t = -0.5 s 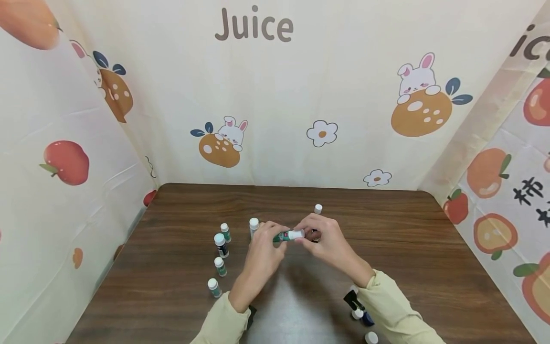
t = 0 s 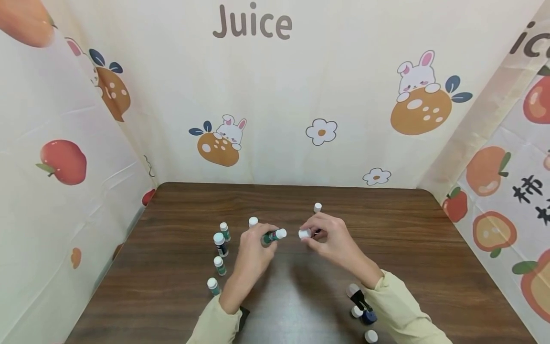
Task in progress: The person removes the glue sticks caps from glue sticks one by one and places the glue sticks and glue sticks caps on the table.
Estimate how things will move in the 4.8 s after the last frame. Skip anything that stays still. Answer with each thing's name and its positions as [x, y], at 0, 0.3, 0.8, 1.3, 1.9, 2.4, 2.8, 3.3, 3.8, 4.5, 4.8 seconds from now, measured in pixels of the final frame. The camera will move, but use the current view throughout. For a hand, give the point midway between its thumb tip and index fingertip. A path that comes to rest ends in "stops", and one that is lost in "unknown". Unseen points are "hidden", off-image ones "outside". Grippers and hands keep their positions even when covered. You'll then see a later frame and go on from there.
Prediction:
green glue stick: [274, 236] [268, 237] [259, 239] [254, 246] stops
white glue stick cap: [304, 234] [312, 237] [330, 247] [348, 263] [364, 278] [365, 282] stops
left hand: [278, 238] [270, 238] [262, 241] [256, 247] [254, 250] [254, 248] [256, 241] [268, 235] [286, 237] [301, 238] [304, 237]
right hand: [302, 238] [310, 242] [329, 253] [348, 268] [363, 282] [365, 287] [362, 285] [364, 278] [361, 275] [352, 265] [349, 260]

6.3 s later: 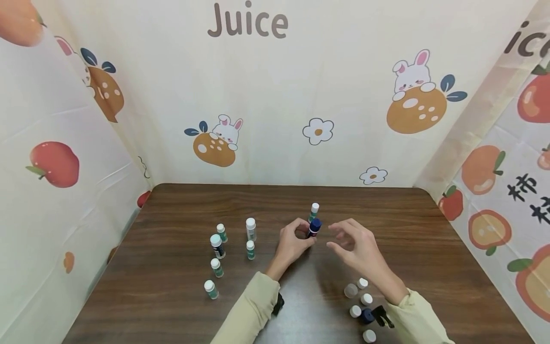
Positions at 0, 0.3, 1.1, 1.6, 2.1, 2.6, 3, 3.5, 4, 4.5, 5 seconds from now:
dark blue glue stick: [312, 234] [308, 234] [303, 241] [300, 242] [300, 247] [298, 250] [289, 252] [268, 255] [253, 261] [249, 265] [249, 266]
dark blue glue stick cap: [315, 225] [314, 226] [315, 233] [318, 237] [320, 242] [328, 240] [340, 245] [351, 254] [351, 263] [347, 269] [345, 272]
left hand: [313, 236] [310, 237] [306, 243] [307, 244] [306, 249] [301, 253] [290, 255] [269, 260] [254, 265] [250, 268] [249, 269]
right hand: [330, 240] [331, 237] [321, 235] [313, 241] [312, 247] [320, 246] [333, 251] [346, 260] [347, 268] [344, 273] [341, 277]

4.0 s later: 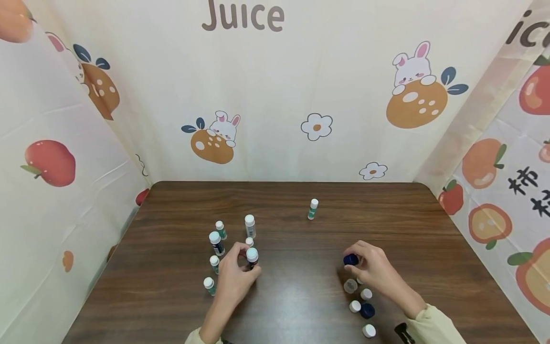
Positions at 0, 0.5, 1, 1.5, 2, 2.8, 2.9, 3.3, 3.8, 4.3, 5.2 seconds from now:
dark blue glue stick cap: [351, 260] [347, 265] [344, 268] stops
left hand: [254, 262] [249, 266] [249, 266] [250, 259] [269, 249] [306, 240] [306, 237] [307, 228] [309, 220] [311, 214] [311, 211]
right hand: [347, 265] [343, 270] [340, 273] [340, 271] [349, 265] [352, 257] [352, 254] [349, 248] [340, 234] [333, 223] [327, 215]

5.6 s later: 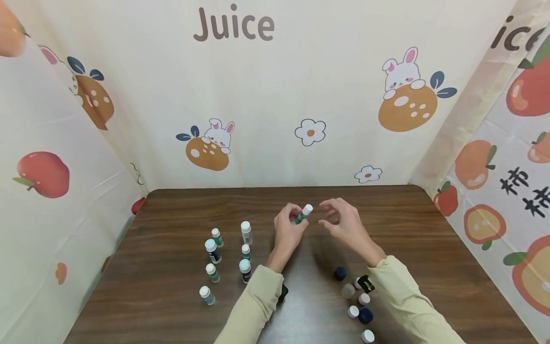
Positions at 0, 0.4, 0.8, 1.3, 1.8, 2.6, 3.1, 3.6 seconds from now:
green glue stick: [301, 217] [300, 219] [300, 222] [298, 226] [294, 228] [286, 250] [272, 268] [249, 290]
white glue stick cap: [307, 210] [312, 214] [314, 219] [312, 223] [320, 223] [336, 236] [345, 247] [352, 259]
left hand: [304, 217] [305, 220] [306, 223] [304, 227] [298, 229] [287, 252] [273, 272] [251, 294]
right hand: [321, 216] [314, 216] [309, 221] [309, 224] [316, 226] [334, 238] [345, 250] [352, 263]

